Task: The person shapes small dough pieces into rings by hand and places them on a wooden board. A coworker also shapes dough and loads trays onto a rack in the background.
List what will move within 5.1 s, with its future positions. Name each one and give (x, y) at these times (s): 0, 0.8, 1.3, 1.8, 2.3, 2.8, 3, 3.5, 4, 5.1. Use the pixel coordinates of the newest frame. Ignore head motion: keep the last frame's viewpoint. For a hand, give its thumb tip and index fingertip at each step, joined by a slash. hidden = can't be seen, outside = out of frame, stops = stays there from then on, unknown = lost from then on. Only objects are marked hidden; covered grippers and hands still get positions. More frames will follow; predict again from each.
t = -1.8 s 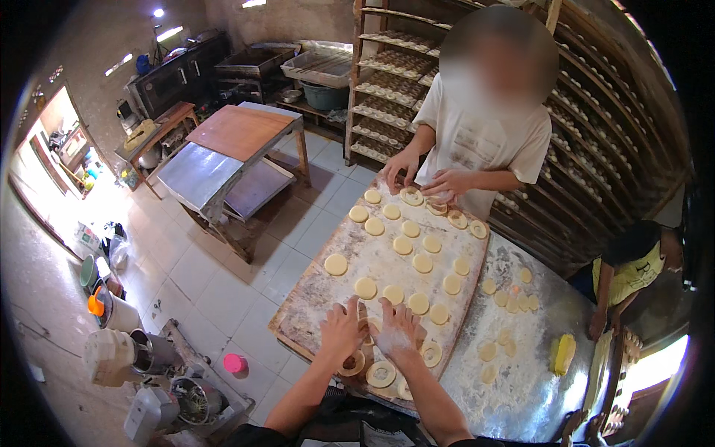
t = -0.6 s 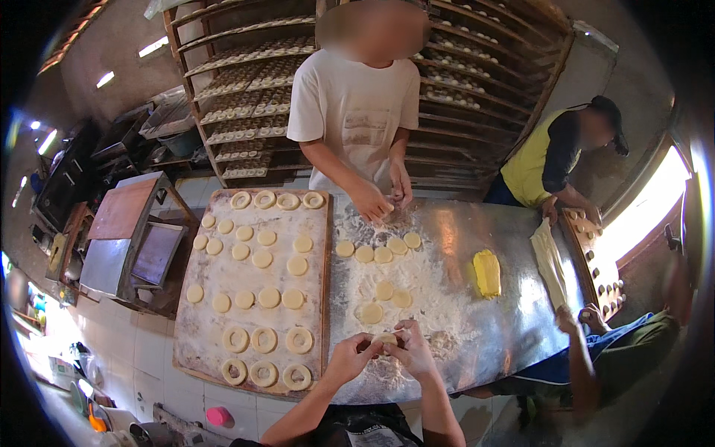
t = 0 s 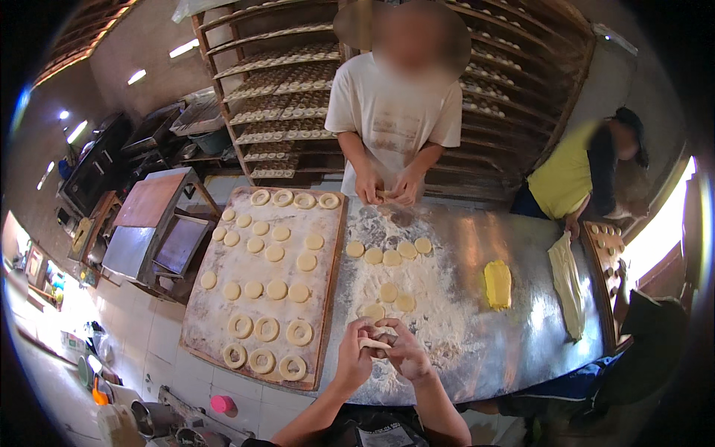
pale dough piece: (377, 340) (311, 353) (225, 340) (201, 328) (218, 347) (218, 347) (209, 347) stops
pale dough piece: (375, 312) (375, 312) (375, 312) (375, 312) (375, 312) (375, 312) (375, 312) (370, 322) (380, 332) (289, 336)
left hand: (371, 344)/(365, 322) (298, 339)/(304, 340) (226, 334)/(223, 329) (209, 326)/(205, 322) (223, 348)/(204, 335) (220, 351)/(203, 336) (210, 345)/(200, 330) (346, 329)/(344, 317) (380, 342)/(375, 328) (302, 332)/(300, 326)
right hand: (392, 342)/(382, 319) (304, 349)/(298, 333) (224, 330)/(224, 315) (199, 323)/(210, 304) (227, 344)/(218, 332) (231, 338)/(225, 318) (315, 325)/(317, 313) (375, 324)/(382, 316) (378, 326)/(389, 306) (299, 329)/(297, 303)

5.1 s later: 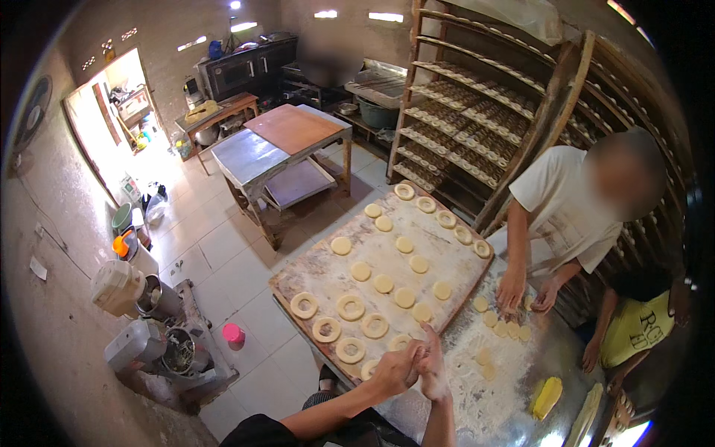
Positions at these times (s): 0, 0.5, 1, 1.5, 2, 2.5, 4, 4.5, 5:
pale dough piece: (422, 355) (336, 311) (296, 271) (292, 281) stops
pale dough piece: hidden hidden hidden hidden hidden (480, 371) (450, 351) (383, 327) (355, 299)
left hand: (420, 353)/(421, 346) (332, 300)/(334, 296) (291, 261)/(297, 261) (294, 289)/(277, 269) (289, 290)/(274, 271) (339, 298)/(339, 283) (445, 356)/(446, 349) (373, 310)/(374, 303) (347, 282)/(347, 277)
right hand: (437, 354)/(433, 326) (333, 314)/(331, 313) (304, 259)/(304, 258) (300, 290)/(314, 263) (297, 282)/(311, 260) (471, 365)/(477, 360) (460, 362)/(457, 343) (389, 313)/(390, 298) (368, 283)/(366, 273)

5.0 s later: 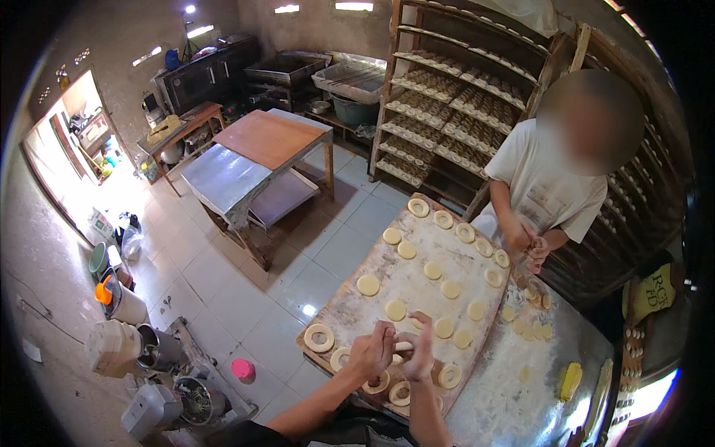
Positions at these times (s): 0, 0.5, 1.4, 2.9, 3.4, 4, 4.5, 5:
pale dough piece: (402, 346) (368, 334) stops
pale dough piece: (524, 374) (524, 374) (523, 379) (501, 386) (448, 363) (374, 310) (343, 311) (343, 315)
left hand: (391, 333)/(389, 325) (361, 313)/(350, 294) (396, 331)/(395, 320) (501, 386)/(508, 368) (437, 349)/(438, 342) (366, 311)/(361, 296) (330, 287)/(313, 269) (341, 315)/(326, 287)
right hand: (418, 332)/(405, 314) (396, 320)/(414, 299) (512, 380)/(517, 376) (523, 373)/(509, 360) (473, 350)/(455, 331) (389, 307)/(384, 288) (355, 293)/(384, 268) (355, 311)/(371, 284)

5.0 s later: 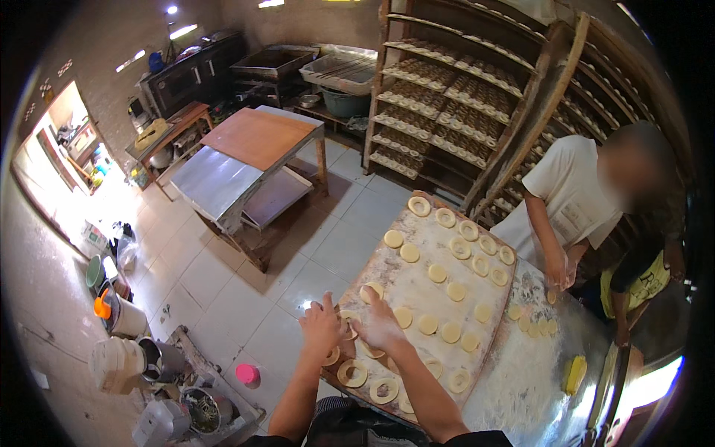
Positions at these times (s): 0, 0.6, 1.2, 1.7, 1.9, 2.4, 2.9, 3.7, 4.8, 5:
pale dough piece: (402, 317) (448, 335) (520, 382) (525, 382) (520, 369) (484, 359) (412, 332) (362, 298) stops
pale dough piece: (372, 292) (372, 283) (519, 378) (517, 378) (516, 378) (514, 378) (514, 378) (514, 378) (508, 382) (516, 387)
left hand: (344, 323)/(327, 296) (374, 291)/(374, 287) (520, 374)/(519, 365) (527, 386)/(530, 378) (517, 370)/(531, 359) (482, 352)/(478, 347) (416, 321)/(414, 319) (359, 266)/(337, 248) (501, 380)/(501, 371) (518, 391)/(513, 382)
right hand: (360, 320)/(374, 291) (440, 345)/(447, 329) (515, 385)/(522, 378) (524, 376)/(541, 361) (515, 379)/(521, 357) (489, 356)/(485, 329) (410, 327)/(418, 301) (378, 276)/(404, 258) (504, 381)/(512, 378) (518, 392)/(525, 387)

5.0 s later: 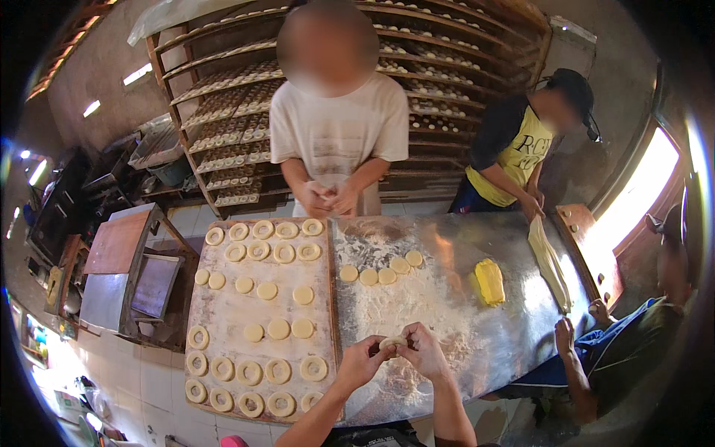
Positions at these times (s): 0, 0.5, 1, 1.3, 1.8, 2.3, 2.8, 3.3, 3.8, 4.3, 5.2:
pale dough piece: (390, 345) (396, 338) (362, 337) (331, 354) (254, 343) (231, 340) (227, 336) stops
pale dough piece: (278, 329) (278, 329) (278, 329) (278, 329) (278, 329) (278, 329) (278, 329) (282, 329) (286, 329) (414, 327) (388, 335)
pale dough piece: (254, 332) (254, 332) (254, 332) (254, 332) (254, 332) (254, 332) (254, 332) (254, 332) (253, 330) (384, 336) (383, 340)
left hand: (392, 349)/(387, 342) (388, 337)/(388, 321) (362, 338)/(360, 329) (315, 341)/(313, 338) (227, 335)/(230, 333) (210, 315)/(197, 305) (226, 337)/(211, 314) (233, 333)/(218, 311) (259, 336)/(259, 330) (385, 343)/(390, 331) (384, 345)/(382, 327)
right hand: (399, 348)/(405, 339) (411, 343)/(402, 321) (363, 346)/(361, 320) (329, 345)/(314, 325) (250, 318)/(241, 311) (236, 315)/(244, 289) (239, 334)/(234, 306) (259, 330)/(268, 308) (285, 333)/(286, 320) (412, 330)/(416, 315) (390, 329)/(395, 304)

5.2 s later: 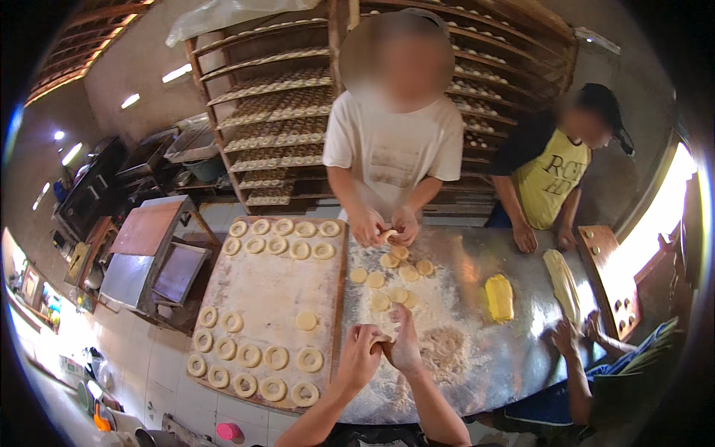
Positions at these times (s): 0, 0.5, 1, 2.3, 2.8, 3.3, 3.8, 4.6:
pale dough piece: (382, 335) (317, 343) (264, 351) (262, 325) (258, 324) stops
pale dough piece: (382, 342) (381, 345) (381, 345) (381, 345) (381, 345) (381, 345) (382, 346) (367, 326)
pale dough piece: (306, 321) (306, 321) (306, 321) (306, 321) (306, 321) (314, 326) (416, 323) hidden
left hand: (378, 346)/(378, 327) (312, 342)/(318, 333) (268, 337)/(273, 336) (261, 324)/(250, 303) (252, 326)/(246, 304) (294, 326)/(285, 308) (376, 341)/(372, 327) (364, 338)/(363, 314)
right hand: (389, 332)/(396, 307) (320, 350)/(326, 330) (275, 340)/(277, 324) (277, 323)/(287, 298) (271, 327)/(276, 308) (316, 325)/(321, 314) (403, 329)/(413, 323) (374, 340)/(370, 312)

